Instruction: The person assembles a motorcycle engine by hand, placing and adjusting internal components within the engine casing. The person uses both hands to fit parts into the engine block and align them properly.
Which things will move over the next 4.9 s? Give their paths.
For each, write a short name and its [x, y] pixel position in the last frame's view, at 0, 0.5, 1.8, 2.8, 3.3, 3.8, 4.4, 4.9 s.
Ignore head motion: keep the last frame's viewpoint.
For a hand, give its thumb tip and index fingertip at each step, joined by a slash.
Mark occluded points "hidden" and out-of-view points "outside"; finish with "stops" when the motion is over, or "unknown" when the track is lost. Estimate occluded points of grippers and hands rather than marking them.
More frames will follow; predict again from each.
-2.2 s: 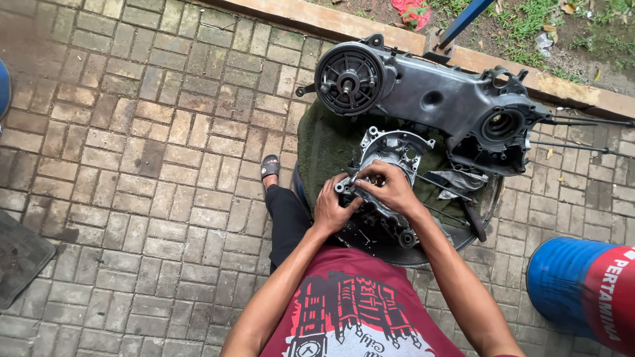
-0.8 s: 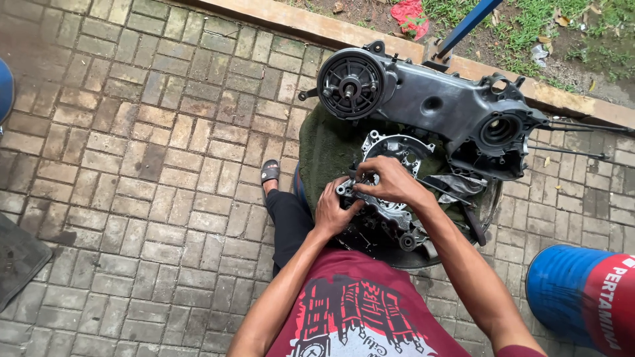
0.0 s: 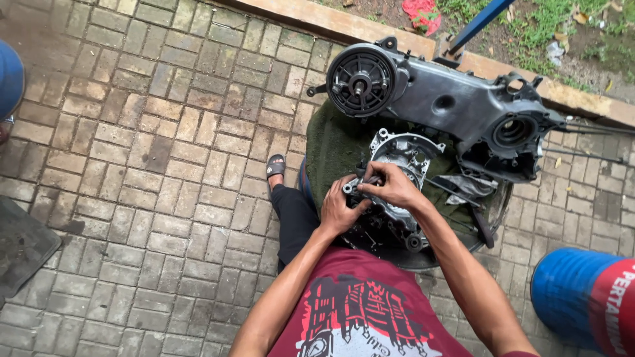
small thin metal scraper blade: [361, 182] [366, 177] [370, 187] [365, 181] [370, 185] [367, 180] [365, 177] [381, 189]
right hand: [357, 189]/[361, 183] [361, 179]/[367, 178] [368, 189]/[381, 192] [360, 183]/[375, 193] [369, 189]/[383, 199] [363, 183]/[378, 194] [361, 182]/[375, 189] [377, 192]/[390, 200]

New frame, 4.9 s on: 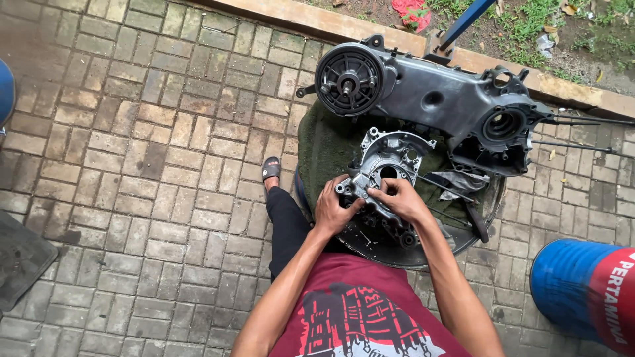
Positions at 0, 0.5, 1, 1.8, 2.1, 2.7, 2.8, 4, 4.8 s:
small thin metal scraper blade: [374, 188] [359, 177] [370, 193] [367, 193] [368, 195] [356, 170] [360, 181] [374, 180] [358, 179]
right hand: [370, 192]/[383, 199] [353, 181]/[368, 188] [367, 199]/[382, 203] [361, 199]/[371, 193] [360, 200]/[373, 193] [351, 172]/[361, 177] [355, 185]/[364, 187] [376, 181]/[374, 175] [362, 199]/[359, 185]

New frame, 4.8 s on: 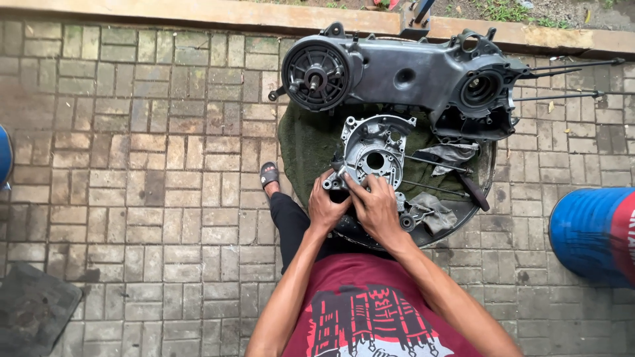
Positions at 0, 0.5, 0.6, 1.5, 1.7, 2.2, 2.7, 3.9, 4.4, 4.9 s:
small thin metal scraper blade: [343, 173] [341, 170] [352, 179] [375, 180] [375, 180] [359, 188] [353, 183] [354, 182] [376, 167] [355, 181]
left hand: [356, 196]/[335, 172] [358, 198]/[336, 172] [359, 199]/[334, 172] [322, 290]/[333, 282] [340, 309]/[349, 309] [321, 198]/[321, 194] [351, 200]/[331, 173] [355, 198]/[334, 175] [351, 201]/[333, 174] [351, 202]/[334, 176]
right hand: [350, 191]/[345, 178] [350, 186]/[340, 173] [362, 189]/[350, 180] [381, 184]/[374, 177] [383, 185]/[374, 178] [358, 190]/[357, 186] [348, 187]/[355, 183] [348, 191]/[356, 172] [385, 167]/[380, 171] [352, 187]/[358, 184]

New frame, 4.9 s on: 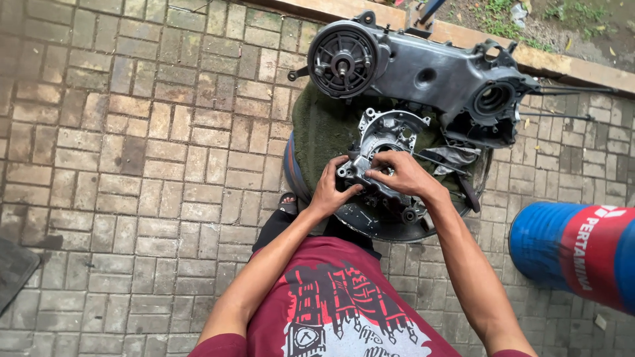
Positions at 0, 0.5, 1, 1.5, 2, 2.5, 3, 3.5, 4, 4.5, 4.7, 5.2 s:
small thin metal scraper blade: [372, 169] [369, 167] [365, 170] [399, 156] [368, 164] [365, 162] [397, 151] [373, 168] [372, 167] [369, 168] [375, 164] [374, 164]
right hand: [369, 174]/[374, 172] [362, 173]/[373, 165] [356, 177]/[364, 165] [401, 160]/[402, 160] [364, 169]/[370, 170] [363, 168]/[367, 169] [399, 153]/[404, 157] [368, 173]/[376, 173] [369, 175]/[381, 168] [364, 175]/[375, 167] [373, 172]/[379, 163] [369, 171]/[371, 168]

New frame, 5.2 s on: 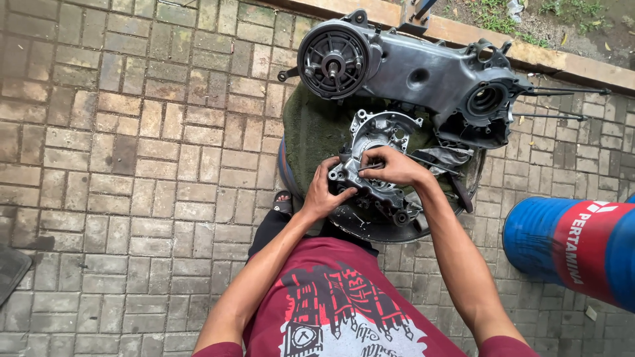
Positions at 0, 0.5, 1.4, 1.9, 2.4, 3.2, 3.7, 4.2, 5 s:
right hand: [359, 176]/[361, 172] [362, 177]/[367, 175] [365, 180]/[366, 173] [363, 176]/[365, 173] [363, 177]/[364, 174] [362, 177]/[364, 174] [373, 175]/[374, 170] [369, 182]/[367, 169] [363, 178]/[365, 159]

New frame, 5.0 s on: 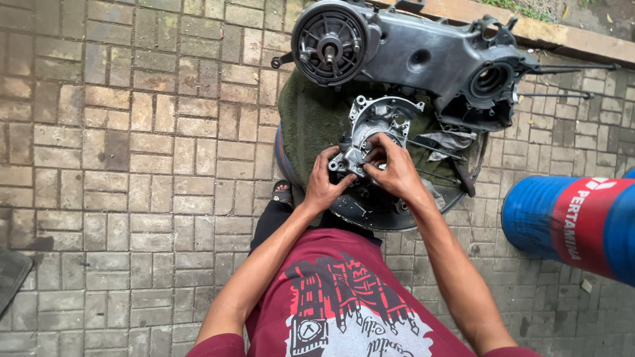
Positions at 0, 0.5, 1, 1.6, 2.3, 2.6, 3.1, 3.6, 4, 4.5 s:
right hand: [365, 167]/[367, 148] [366, 163]/[364, 157] [363, 168]/[365, 143] [358, 169]/[363, 165] [359, 166]/[368, 163] [361, 167]/[369, 164] [366, 165]/[373, 164] [365, 165]/[373, 165] [354, 168]/[364, 165] [365, 162]/[374, 160]

